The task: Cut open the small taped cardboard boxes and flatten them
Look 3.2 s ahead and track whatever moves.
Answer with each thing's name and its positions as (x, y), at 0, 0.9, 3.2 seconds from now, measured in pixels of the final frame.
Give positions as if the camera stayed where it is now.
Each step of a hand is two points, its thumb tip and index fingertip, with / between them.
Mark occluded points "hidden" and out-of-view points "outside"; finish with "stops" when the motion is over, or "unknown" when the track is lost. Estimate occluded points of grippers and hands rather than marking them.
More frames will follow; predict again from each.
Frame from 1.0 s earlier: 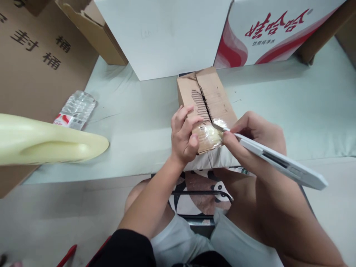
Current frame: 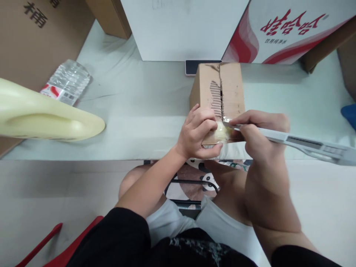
small taped cardboard box: (218, 100) (220, 99) (227, 93)
white utility knife: (292, 140) (304, 134) hidden
left hand: (221, 145)/(216, 132) (221, 143)/(215, 130) (194, 122)/(203, 100)

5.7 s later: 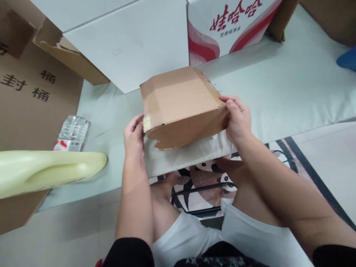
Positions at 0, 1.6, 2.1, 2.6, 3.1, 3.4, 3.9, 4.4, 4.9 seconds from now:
small taped cardboard box: (184, 106) hidden outside outside outside hidden hidden hidden hidden
small taped cardboard box: (72, 56) (72, 56) (72, 56) (72, 56) (72, 56) (69, 61) (67, 91) (147, 144) (159, 126)
left hand: (146, 120)/(144, 117) (113, 120)/(119, 117) (114, 118)/(121, 117) (99, 120)/(109, 119) (81, 142)/(87, 140) (77, 141)/(87, 138) (77, 152)/(84, 149) (83, 133)/(104, 123) (108, 122)/(118, 116)
right hand: (227, 100)/(216, 100) outside unknown

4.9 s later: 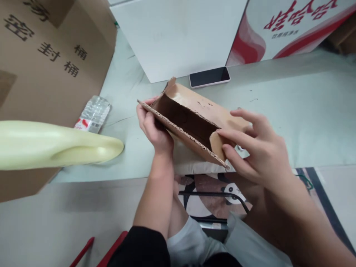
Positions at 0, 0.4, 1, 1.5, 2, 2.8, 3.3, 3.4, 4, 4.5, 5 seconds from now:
white utility knife: (237, 131) (237, 131) (237, 131) (237, 131) (237, 131) (237, 131) (263, 112) (272, 105) (280, 136) (288, 142) (287, 138)
small taped cardboard box: (192, 125) (204, 111) (217, 115) (210, 125) (206, 70) (211, 112) (211, 113) (211, 112) (214, 112) stops
left hand: (143, 110)/(152, 105) (152, 113)/(157, 103) (169, 112)/(170, 106) (179, 113)/(181, 106) (163, 105)/(182, 112) (196, 123)/(205, 113) (198, 122)/(207, 116) (204, 125)/(207, 117) (216, 141)/(202, 107) (215, 133)/(206, 119) (213, 129)/(206, 120)
right hand: (224, 144)/(216, 135) (231, 138)/(249, 100) (236, 129)/(301, 83) (258, 139)/(246, 112) (248, 164)/(223, 121) (242, 131)/(234, 117) (254, 127)/(259, 106) (262, 129)/(278, 108) (281, 147)/(280, 131) (308, 160)/(281, 131) (314, 147)/(284, 133)

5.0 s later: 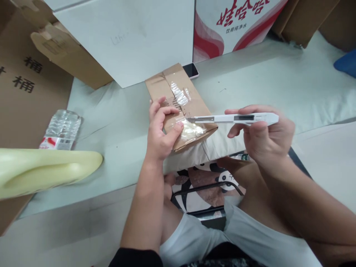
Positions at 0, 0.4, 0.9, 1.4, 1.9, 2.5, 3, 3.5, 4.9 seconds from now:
white utility knife: (235, 119) (236, 121) (234, 124) (236, 123) (235, 124) (241, 125) (243, 123) (232, 117) (254, 133)
left hand: (182, 124)/(176, 116) (181, 123)/(175, 116) (180, 123)/(174, 116) (180, 123)/(174, 114) (179, 123)/(174, 113) (179, 122)/(174, 114) (178, 122)/(173, 114) (178, 122)/(173, 112) (196, 140)/(182, 107)
right hand: (253, 122)/(235, 115) (252, 126)/(238, 118) (250, 125)/(234, 120) (258, 122)/(237, 119) (254, 123)/(238, 119) (258, 124)/(240, 119) (265, 119)/(248, 117) (257, 106)/(241, 112) (229, 136)/(225, 127)

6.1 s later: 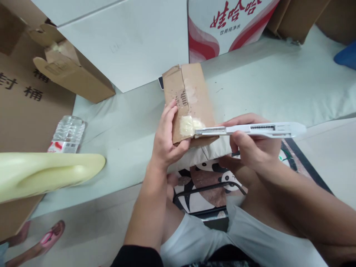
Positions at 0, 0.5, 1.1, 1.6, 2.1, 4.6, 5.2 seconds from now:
white utility knife: (250, 131) (258, 125) (278, 118) (222, 115) stops
small taped cardboard box: (189, 105) (195, 105) (192, 104) (175, 100) (188, 104) outside outside
stack of flattened cardboard boxes: (293, 20) (293, 20) (293, 20) (293, 20) (293, 20) (293, 20) outside
left hand: (191, 142)/(181, 107) (191, 142)/(182, 105) (172, 136)/(170, 103) (138, 120)/(128, 106) (155, 120)/(165, 119) (162, 113)/(166, 123) (160, 116)/(163, 124)
right hand: (229, 131)/(221, 128) (245, 124)/(235, 124) (267, 114)/(255, 123) (224, 120)/(218, 112) (208, 132)/(205, 108) (310, 16)/outside (314, 4)/outside

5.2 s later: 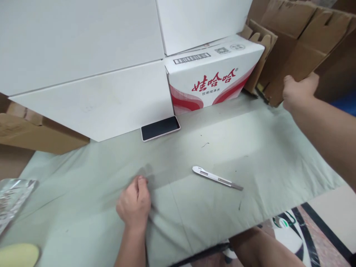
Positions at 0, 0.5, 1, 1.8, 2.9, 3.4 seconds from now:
small taped cardboard box: (311, 59) (270, 65) (292, 51) outside hidden hidden
small cardboard box with tabbed flaps: (39, 130) (39, 130) (39, 130) (39, 130) (21, 193) (122, 254)
stack of flattened cardboard boxes: (281, 48) (258, 53) (271, 44) (263, 73) stops
left hand: (140, 179)/(145, 183) (141, 181)/(146, 188) (141, 183)/(147, 190) (121, 212)/(127, 218) outside (68, 242)/(78, 235)
right hand: (284, 79)/(293, 67) (252, 87)/(265, 68) (263, 82)/(270, 74) unknown

